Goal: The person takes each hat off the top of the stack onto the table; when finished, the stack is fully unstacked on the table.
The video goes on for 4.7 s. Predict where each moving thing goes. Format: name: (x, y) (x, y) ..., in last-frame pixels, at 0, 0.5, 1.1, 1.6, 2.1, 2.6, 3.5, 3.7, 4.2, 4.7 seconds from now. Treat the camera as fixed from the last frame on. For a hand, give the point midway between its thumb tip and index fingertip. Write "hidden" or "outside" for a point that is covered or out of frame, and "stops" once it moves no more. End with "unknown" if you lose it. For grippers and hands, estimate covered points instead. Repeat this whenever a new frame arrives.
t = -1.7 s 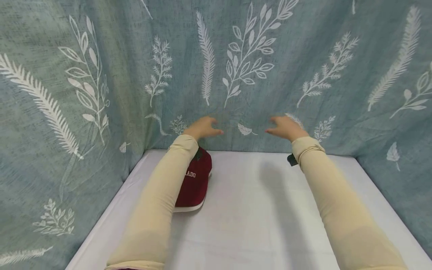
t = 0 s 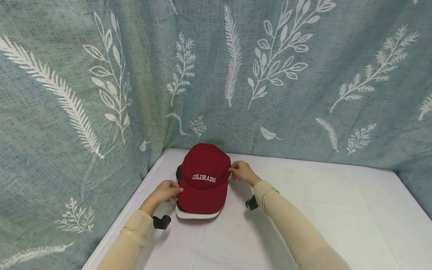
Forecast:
red COLORADO cap: (204, 178) (209, 169) (268, 171) (310, 194) (306, 199) stops
navy cap with white R: hidden (210, 201) (210, 201) (210, 201) (210, 201) (210, 201) (202, 184) (202, 181) (236, 170) (269, 169)
left hand: (174, 188) (177, 177) (230, 177) (269, 199) (261, 196) (205, 171) (172, 190) (172, 186) (201, 172) (227, 170)
right hand: (221, 169) (226, 155) (281, 156) (321, 182) (326, 177) (263, 154) (218, 169) (219, 165) (248, 154) (277, 155)

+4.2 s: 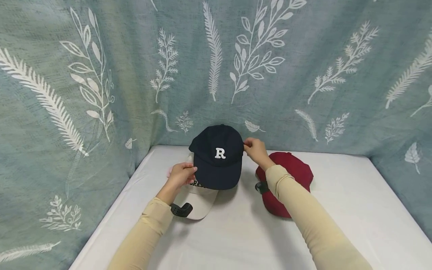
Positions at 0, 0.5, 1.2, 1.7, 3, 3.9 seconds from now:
navy cap with white R: (218, 157) (249, 155) (249, 176) (242, 179) (239, 185) (239, 185)
white COLORADO cap: (198, 196) (198, 196) (198, 196) (198, 196) (184, 179) (242, 146)
left hand: (188, 166) (213, 162) (216, 182) (211, 187) (156, 197) (209, 165)
right hand: (232, 146) (260, 146) (261, 163) (257, 167) (208, 159) (256, 120)

